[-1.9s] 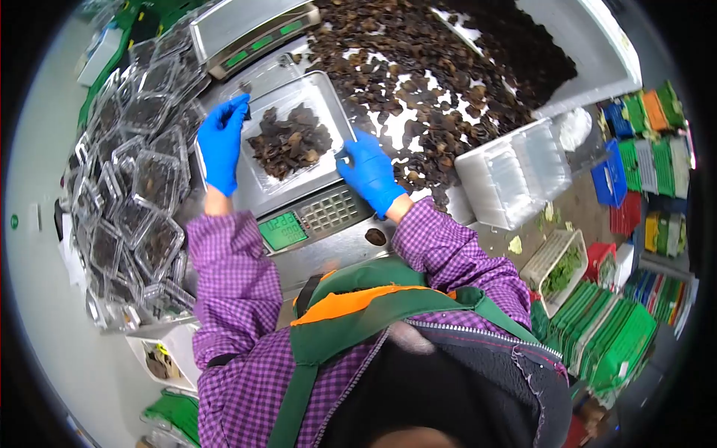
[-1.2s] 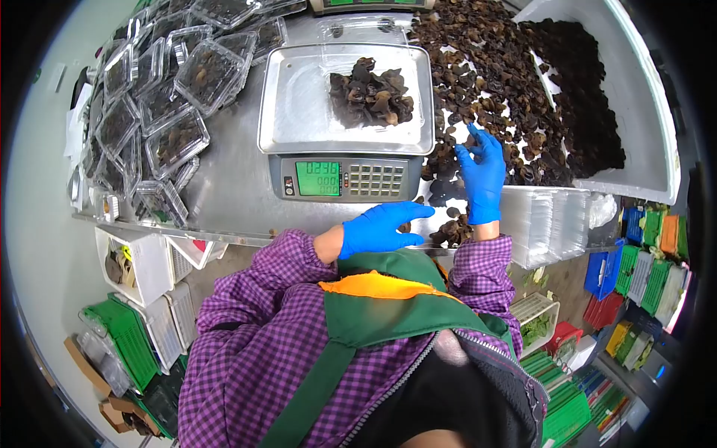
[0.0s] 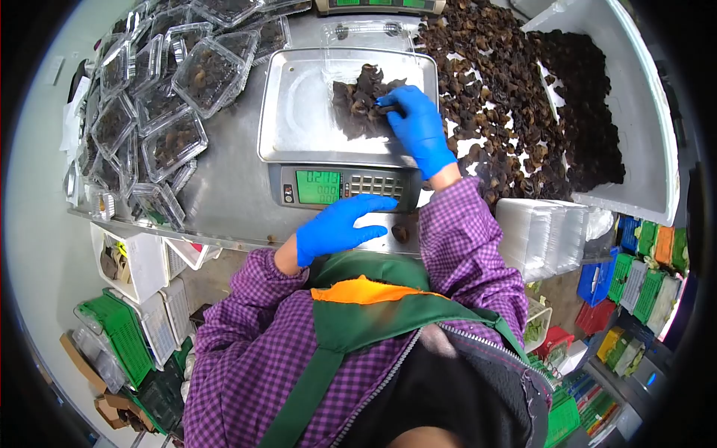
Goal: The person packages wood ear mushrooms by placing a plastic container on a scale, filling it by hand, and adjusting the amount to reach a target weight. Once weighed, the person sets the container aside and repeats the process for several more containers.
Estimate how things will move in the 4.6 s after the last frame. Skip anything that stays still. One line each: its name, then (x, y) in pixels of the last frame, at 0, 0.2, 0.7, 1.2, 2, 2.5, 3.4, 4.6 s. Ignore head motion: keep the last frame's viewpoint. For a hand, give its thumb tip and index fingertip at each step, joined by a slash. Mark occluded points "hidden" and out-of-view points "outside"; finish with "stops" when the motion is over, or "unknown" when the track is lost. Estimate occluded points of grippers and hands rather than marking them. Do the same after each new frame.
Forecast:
clear plastic clamshell container: hidden hidden hidden hidden hidden hidden (503, 126) (366, 110)
left hand: (381, 231)/(391, 203) (366, 224)/(377, 198) (264, 91)/(274, 74) (314, 35)/(322, 30) (336, 133)/(327, 102) (272, 130)/(273, 112) (336, 86)/(335, 76) (330, 117)/(327, 83)
right hand: (391, 115)/(385, 96) (428, 111)/(425, 98) (482, 165)/(482, 153) (472, 168)/(476, 147) (422, 130)/(424, 114) (522, 243)/(535, 227) (480, 184)/(481, 170) (519, 127)/(534, 95)

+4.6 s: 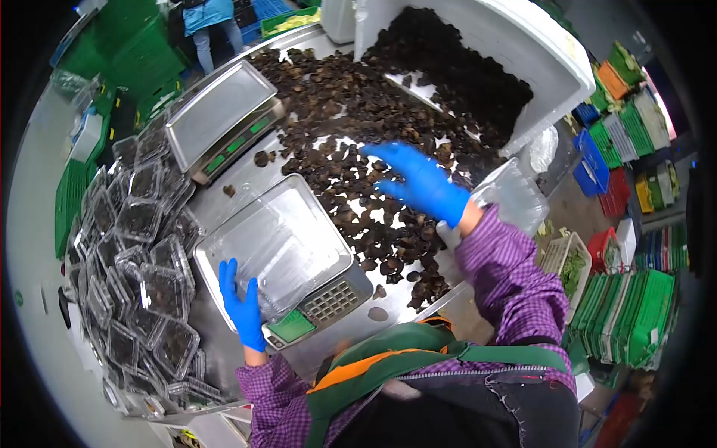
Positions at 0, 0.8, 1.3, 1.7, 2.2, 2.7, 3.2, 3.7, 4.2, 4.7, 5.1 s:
clear plastic clamshell container: hidden hidden (195, 309) (195, 309) (195, 309) (206, 310) (234, 364) stops
clear plastic clamshell container: (272, 260) (283, 246) (279, 254) (280, 255) (285, 262) (285, 262) (285, 262) (285, 262) (286, 256) (274, 264) (277, 270)
handful of wood ear mushrooms: hidden (356, 131) (330, 199) (284, 261) (284, 261) (284, 261) (284, 261) (284, 261) (284, 261) (284, 261) hidden
left hand: (254, 282)/(234, 261) (256, 283)/(235, 261) (263, 277)/(242, 253) (257, 276)/(242, 258) (207, 329)/(189, 327) (210, 324)/(205, 323) (211, 374)/(203, 372) (212, 312)/(203, 301) (228, 239)/(224, 230) (197, 234)/(202, 214) (199, 257)/(203, 230)
right hand: (378, 185)/(368, 148) (355, 149)/(356, 133) (326, 215)/(321, 197) (302, 233)/(290, 204) (367, 195)/(365, 178) (283, 257)/(263, 244) (307, 235)/(290, 223) (382, 219)/(376, 207) (358, 219)/(351, 202) (323, 212)/(316, 197) (390, 232)/(384, 223)

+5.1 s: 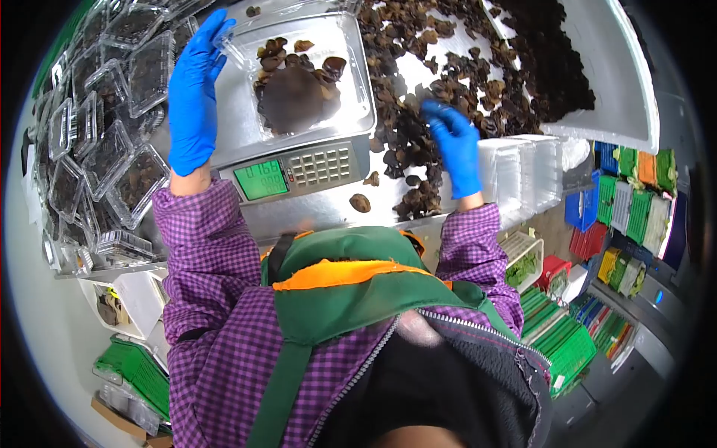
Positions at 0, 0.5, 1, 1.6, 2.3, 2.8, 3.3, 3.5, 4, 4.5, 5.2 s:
clear plastic clamshell container: (298, 92) (296, 97) (306, 93) (291, 87) (291, 87) (285, 85) (106, 129) (34, 169) (91, 101) (184, 43) (184, 43)
clear plastic clamshell container: hidden hidden hidden hidden hidden (568, 140) (272, 80) (259, 70) (313, 74) stops
left hand: (197, 42)/(219, 17) (195, 63)/(220, 36) (264, 134)/(245, 98) (248, 132)/(230, 103) (201, 137)/(194, 115) (275, 68)/(251, 53) (102, 160)/(109, 145) (38, 192)/(42, 179) (92, 143)/(90, 129) (177, 105)/(171, 94) (211, 98)/(217, 101)
right hand: (428, 122)/(426, 109) (384, 154)/(385, 143) (375, 108)/(367, 99) (381, 111)/(382, 94) (503, 196)/(509, 180) (541, 179)/(547, 167) (321, 115)/(302, 81) (324, 111)/(310, 85) (398, 103)/(390, 78) (491, 66)/(502, 63) (414, 35)/(410, 30)

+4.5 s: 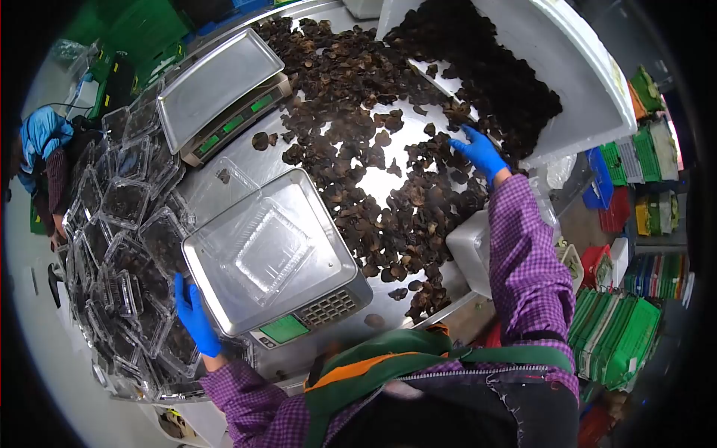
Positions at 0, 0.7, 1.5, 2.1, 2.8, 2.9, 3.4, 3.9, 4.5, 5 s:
clear plastic clamshell container: (166, 239) (166, 239) (166, 239) (187, 283) (204, 291) stops
handful of wood ear mushrooms: hidden hidden (374, 85) (380, 118) (301, 245) stops
left hand: (192, 287)/(184, 276) (217, 275)/(223, 272) (224, 290)/(210, 279) (219, 280)/(193, 272) (251, 307)/(229, 293) (255, 303)/(231, 288) (288, 272)/(270, 250) (265, 291)/(247, 270) (232, 291)/(222, 272) (263, 252)/(232, 232)
right hand: (446, 141)/(458, 126) (366, 147)/(360, 141) (374, 93)/(367, 80) (373, 139)/(366, 129) (365, 198)/(364, 164) (384, 187)/(397, 150) (394, 199)/(392, 190) (340, 225)/(328, 202) (413, 213)/(413, 200) (403, 211)/(400, 194)

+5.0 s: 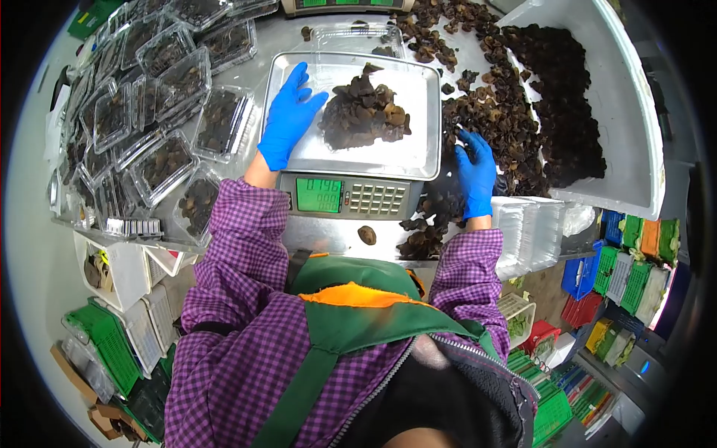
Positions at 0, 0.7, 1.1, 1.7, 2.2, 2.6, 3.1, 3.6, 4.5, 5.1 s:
clear plastic clamshell container: (362, 111) (362, 109) (365, 114) (367, 112) (367, 112) (368, 109) (162, 41) hidden hidden hidden
clear plastic clamshell container: hidden hidden hidden hidden hidden (573, 205) (355, 100) (356, 97) (374, 104) (364, 109)
handful of wood ear mushrooms: hidden hidden hidden hidden hidden hidden hidden hidden (474, 104) (368, 105)
left hand: (327, 97)/(305, 67) (307, 51)/(312, 41) (318, 148)/(312, 112) (274, 134)/(273, 113) (305, 116)/(306, 96) (352, 104)/(329, 77) (144, 75)/(147, 67) (266, 84)/(265, 66) (328, 121)/(324, 82) (324, 126)/(322, 86)
right hand: (458, 147)/(463, 133) (464, 97)/(467, 77) (415, 140)/(411, 134) (482, 228)/(500, 206) (500, 242)/(506, 236) (528, 230)/(535, 228) (381, 160)/(374, 132) (447, 139)/(450, 114) (468, 110)/(479, 93) (401, 110)/(407, 59)

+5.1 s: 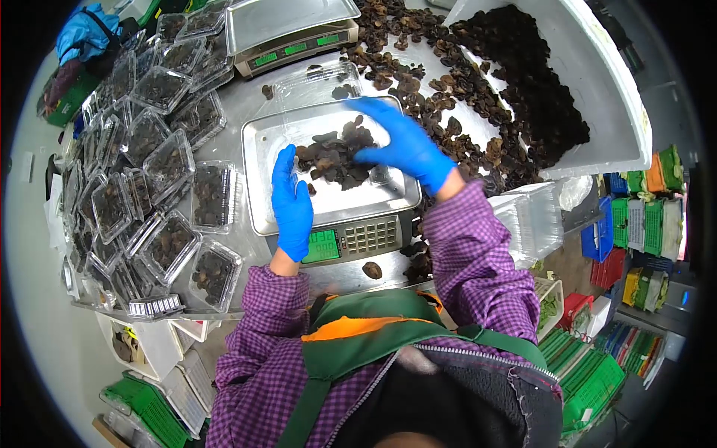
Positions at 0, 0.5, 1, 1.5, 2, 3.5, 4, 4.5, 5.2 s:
clear plastic clamshell container: (334, 155) (334, 155) (334, 155) (334, 155) (334, 155) (334, 155) (334, 155) (335, 155) (62, 169)
clear plastic clamshell container: hidden hidden hidden hidden hidden hidden hidden (491, 162) (332, 139)
left hand: (302, 185)/(289, 149) (311, 181)/(294, 153) (330, 189)/(305, 149) (297, 193)/(285, 167) (282, 188)/(271, 166) (289, 211)/(278, 186) (270, 205)/(265, 182) (318, 156)/(303, 139) (86, 160)/(90, 155)
right hand: (365, 153)/(357, 103) (430, 158)/(435, 141) (348, 174)/(342, 132) (416, 168)/(421, 139) (437, 184)/(439, 173) (461, 211)/(472, 187) (490, 234)/(500, 227) (473, 215)/(472, 200) (358, 203)/(333, 188)

